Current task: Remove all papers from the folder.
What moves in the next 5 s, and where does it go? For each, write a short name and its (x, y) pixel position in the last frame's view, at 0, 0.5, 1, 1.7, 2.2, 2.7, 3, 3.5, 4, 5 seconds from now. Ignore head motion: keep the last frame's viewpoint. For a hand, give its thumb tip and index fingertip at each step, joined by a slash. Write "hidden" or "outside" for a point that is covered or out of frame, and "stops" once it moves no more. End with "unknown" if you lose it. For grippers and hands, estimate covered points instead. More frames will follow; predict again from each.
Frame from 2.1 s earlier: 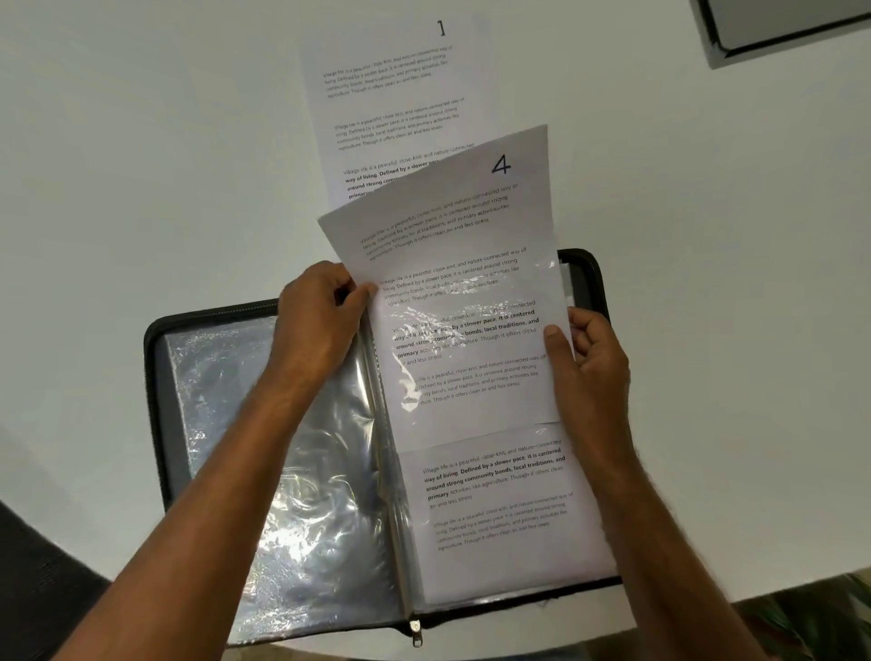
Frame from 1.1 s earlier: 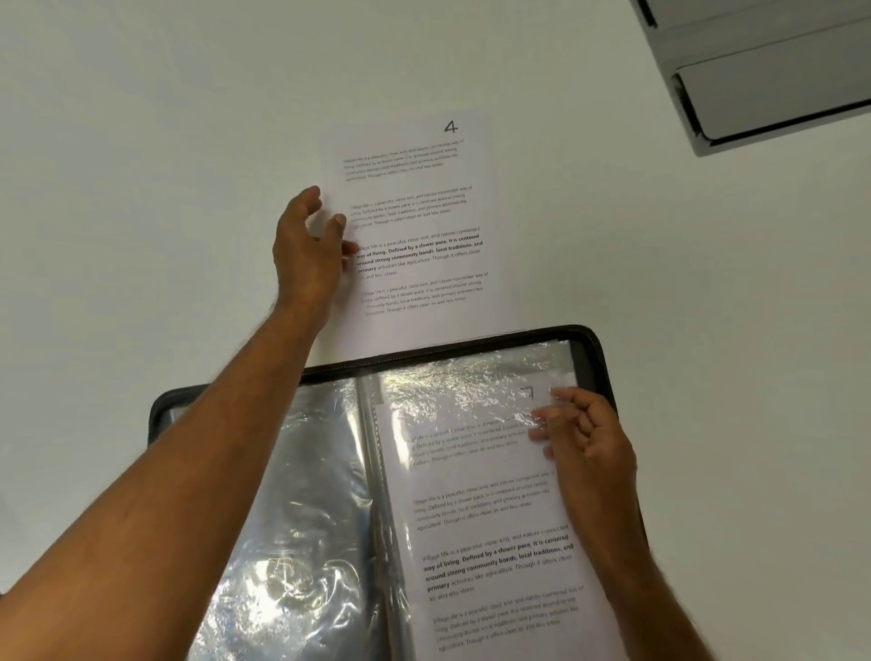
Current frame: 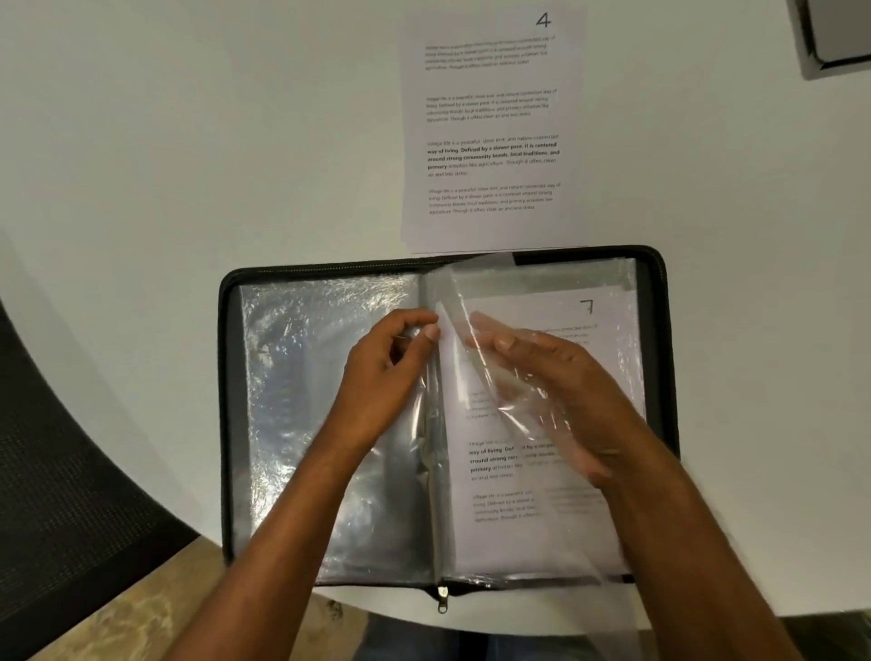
printed sheet numbered 7: (542, 429) (542, 429) (542, 429) (542, 429) (542, 429) (542, 429) (542, 429) (536, 427) (535, 335) (527, 274)
clear plastic sleeve: (533, 429) (381, 439) (345, 431) (339, 425) stops
left hand: (429, 326)/(437, 320) (314, 318)/(364, 327) (292, 335)/(304, 342) (358, 359)/(317, 305) (482, 310)/(479, 264) (458, 287)/(495, 289) (467, 286)/(498, 292) (511, 298)/(516, 291) (509, 203)/(507, 203) (450, 242)/(438, 253)
right hand: (492, 340)/(467, 336) (388, 341)/(362, 335) (332, 408)/(322, 375) (555, 335)/(599, 288) (575, 333)/(578, 304) (607, 338)/(641, 282) (618, 345)/(624, 295) (622, 341)/(623, 297) (620, 349)/(636, 310) (618, 354)/(625, 329)

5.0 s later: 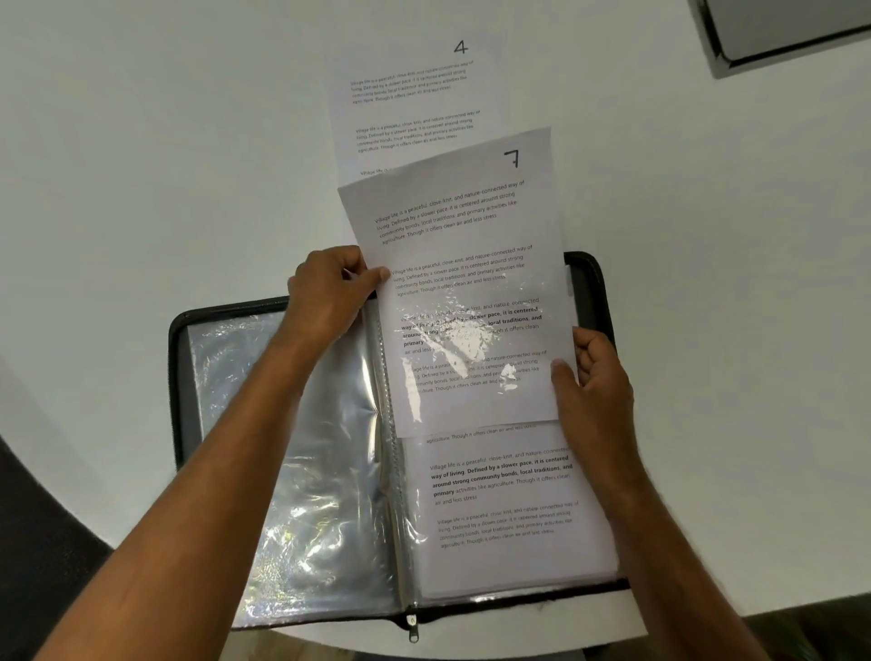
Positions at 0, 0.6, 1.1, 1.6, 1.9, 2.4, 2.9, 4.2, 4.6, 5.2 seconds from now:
printed sheet numbered 7: (465, 290) (438, 151) stops
printed sheet numbered 6: (504, 484) (504, 484) (504, 484) (504, 484) (504, 484) (504, 484) (504, 484) (504, 484) (504, 484) (462, 441)
clear plastic sleeve: (490, 429) (494, 431) (493, 432) (485, 428) (407, 456) (308, 463) (303, 459) (297, 453) stops
left hand: (386, 266)/(378, 278) (353, 145)/(358, 155) (352, 155)/(353, 141) (367, 333)/(372, 321) (310, 354)/(332, 351) (205, 370)/(254, 370) (274, 385)/(232, 350) (436, 305)/(455, 303) (416, 305)/(447, 309) (457, 314)/(457, 310)
right hand: (558, 361)/(562, 336) (548, 365)/(560, 331) (547, 364)/(558, 331) (482, 351)/(471, 352) (362, 376)/(354, 388) (287, 399)/(276, 392) (453, 362)/(462, 315) (532, 336)/(551, 291) (569, 351)/(573, 301) (575, 348)/(574, 300)

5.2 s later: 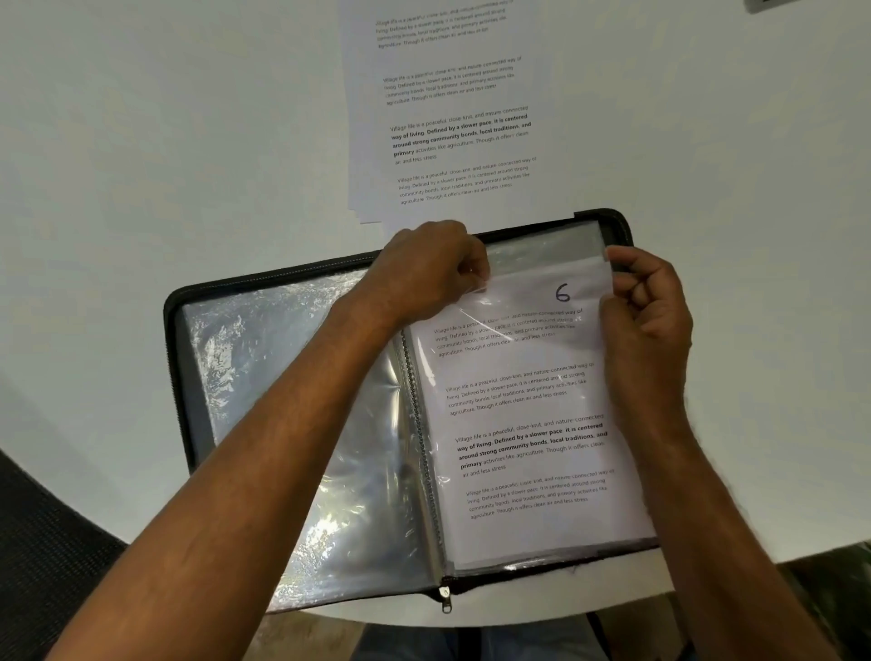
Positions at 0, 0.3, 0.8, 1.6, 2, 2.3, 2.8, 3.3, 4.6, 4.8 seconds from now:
printed sheet numbered 6: (524, 410) (510, 313) (494, 245) (480, 175) (460, 73) (452, 78) stops
clear plastic sleeve: (523, 395) (520, 388) (516, 398) (518, 397) (519, 390) (521, 392) (524, 394) (488, 402) (328, 439) (321, 439)
left hand: (481, 279)/(480, 275) (452, 183)/(456, 187) (413, 127)/(406, 114) (384, 161)/(390, 171) (364, 73)/(372, 88) (359, 60)/(365, 51) (401, 182)/(399, 168) (390, 326)/(383, 299) (273, 378)/(280, 383) (244, 371)/(252, 376)
right hand: (612, 309)/(611, 258) (603, 307)/(609, 262) (592, 305)/(598, 280) (589, 305)/(599, 274) (583, 307)/(595, 273) (583, 307)/(591, 273) (592, 288)/(582, 273) (480, 314)/(465, 329) (449, 338)/(432, 324) (497, 333)/(500, 297)

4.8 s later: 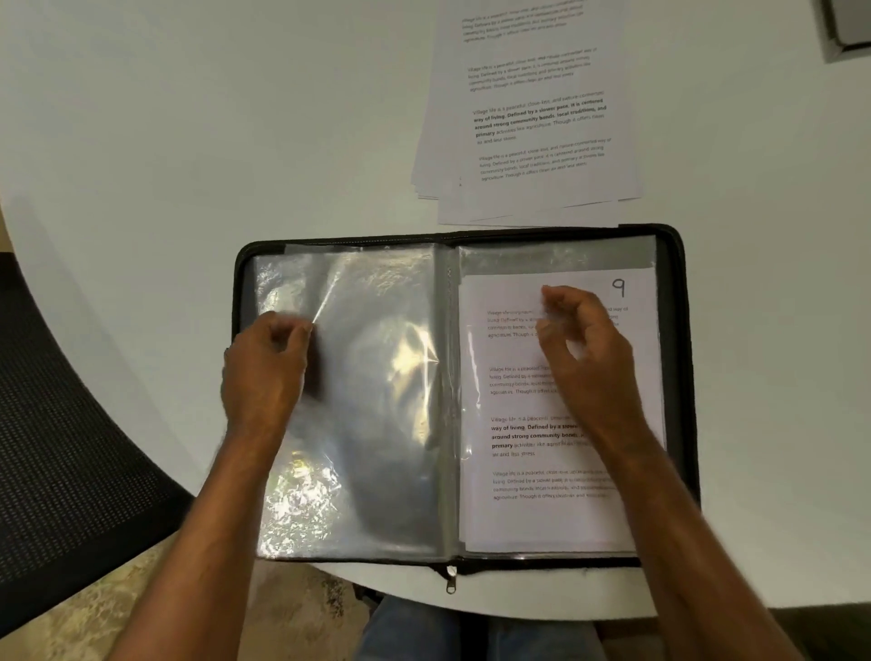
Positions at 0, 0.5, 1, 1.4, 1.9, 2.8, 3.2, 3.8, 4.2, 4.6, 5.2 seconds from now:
printed sheet numbered 9: (562, 405) (562, 405) (562, 405) (562, 405) (562, 405) (557, 348) (561, 219) (542, 231) (536, 171) (537, 106) (534, 99)
clear plastic sleeve: (562, 393) (562, 393) (562, 393) (561, 389) (557, 387) (555, 380) (546, 388) (543, 387) (546, 389) (554, 388) (556, 382)
left hand: (301, 322)/(307, 329) (302, 337)/(256, 292) (505, 296)/(494, 245) (535, 236)/(538, 252) (533, 253)/(545, 253) (544, 215)/(543, 219) (553, 76)/(548, 73) (461, 199)/(456, 204) (453, 159)/(449, 179) (460, 84)/(463, 96) (456, 97)/(456, 80)
right hand: (544, 321)/(550, 290) (578, 301)/(645, 255) (597, 307)/(600, 279) (634, 301)/(665, 258) (660, 313)/(670, 275) (649, 300)/(664, 277) (632, 309)/(650, 285) (634, 309)/(646, 291) (632, 309)/(650, 286) (628, 308)/(647, 284) (628, 307)/(643, 282)

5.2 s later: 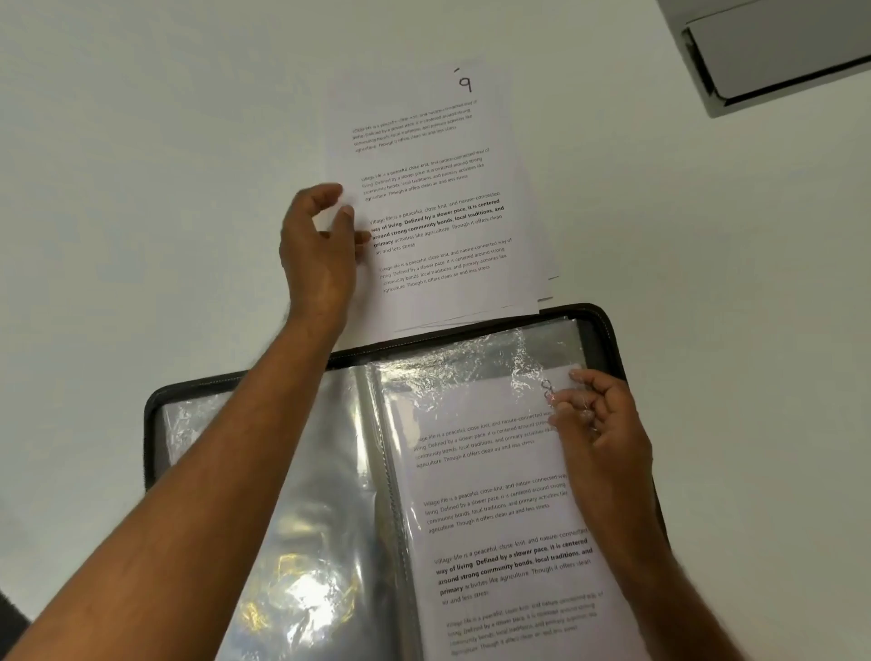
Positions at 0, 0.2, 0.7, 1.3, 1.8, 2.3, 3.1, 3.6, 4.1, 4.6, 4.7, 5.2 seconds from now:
printed sheet numbered 8: (505, 525) (505, 525) (505, 525) (505, 525) (505, 525) (505, 525) (505, 525) (505, 525) (505, 525) (502, 515) (499, 454) (481, 351)
clear plastic sleeve: (501, 502) (503, 506) (458, 528) (312, 562) (296, 553) (298, 549) (288, 537) stops
left hand: (345, 215)/(343, 198) (373, 291)/(379, 276) (353, 450)/(359, 431) (224, 470)/(282, 458) (247, 476)/(215, 445) (270, 486)/(185, 437) (456, 379)/(455, 346) (436, 374)/(464, 377) (445, 365)/(468, 362) (468, 365)/(470, 362) (458, 327)/(457, 332) (426, 222)/(425, 230)
right hand: (561, 406)/(571, 377) (561, 402)/(561, 384) (438, 458)/(415, 468) (305, 487)/(274, 484) (280, 530)/(267, 494) (471, 440)/(486, 379) (544, 406)/(544, 374) (585, 408)/(594, 354) (599, 402)/(599, 362) (602, 402)/(599, 365) (599, 402)/(598, 368) (578, 409)/(584, 381)

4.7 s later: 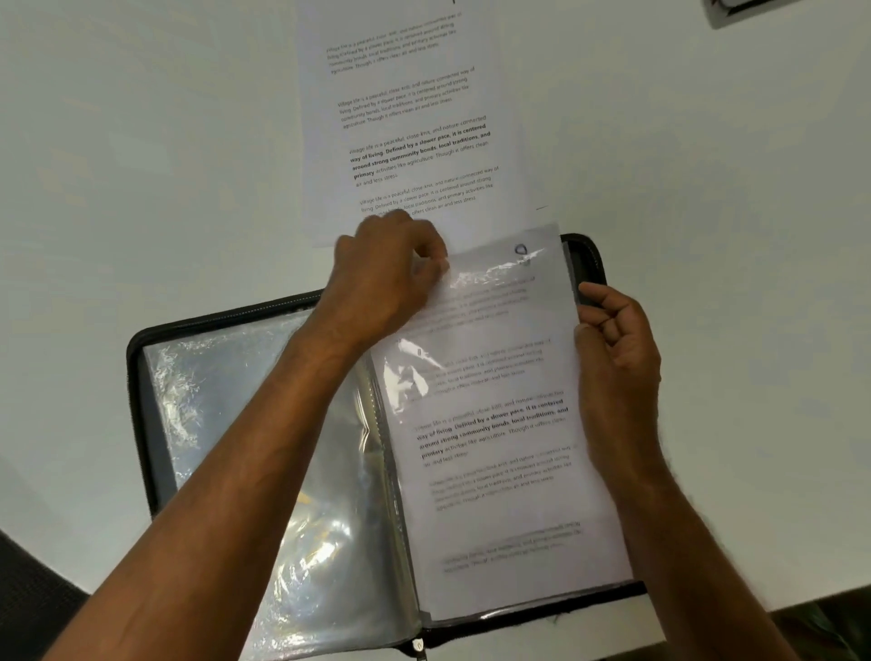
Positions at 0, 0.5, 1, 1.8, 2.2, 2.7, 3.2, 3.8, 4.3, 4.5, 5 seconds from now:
printed sheet numbered 8: (483, 379) (463, 272) (457, 289) (416, 128) stops
clear plastic sleeve: (490, 427) (489, 429) (487, 432) (492, 421) (489, 420) (489, 436) (406, 477) (275, 489) (287, 483) stops
left hand: (442, 257)/(441, 262) (405, 138)/(404, 146) (362, 276)/(363, 268) (311, 98)/(320, 103) (316, 113)/(318, 101) (351, 295)/(360, 281) (303, 373)/(315, 353) (103, 396)/(233, 395) (194, 413)/(200, 424) (196, 416)/(197, 421) (238, 421)/(168, 379)
right hand: (585, 329)/(585, 294) (564, 337)/(570, 309) (563, 336)/(568, 313) (556, 339)/(567, 305) (554, 337)/(563, 304) (527, 330)/(521, 316) (349, 390)/(346, 389) (244, 477)/(249, 412) (288, 424)/(284, 378) (353, 391)/(351, 346) (483, 348)/(531, 286)

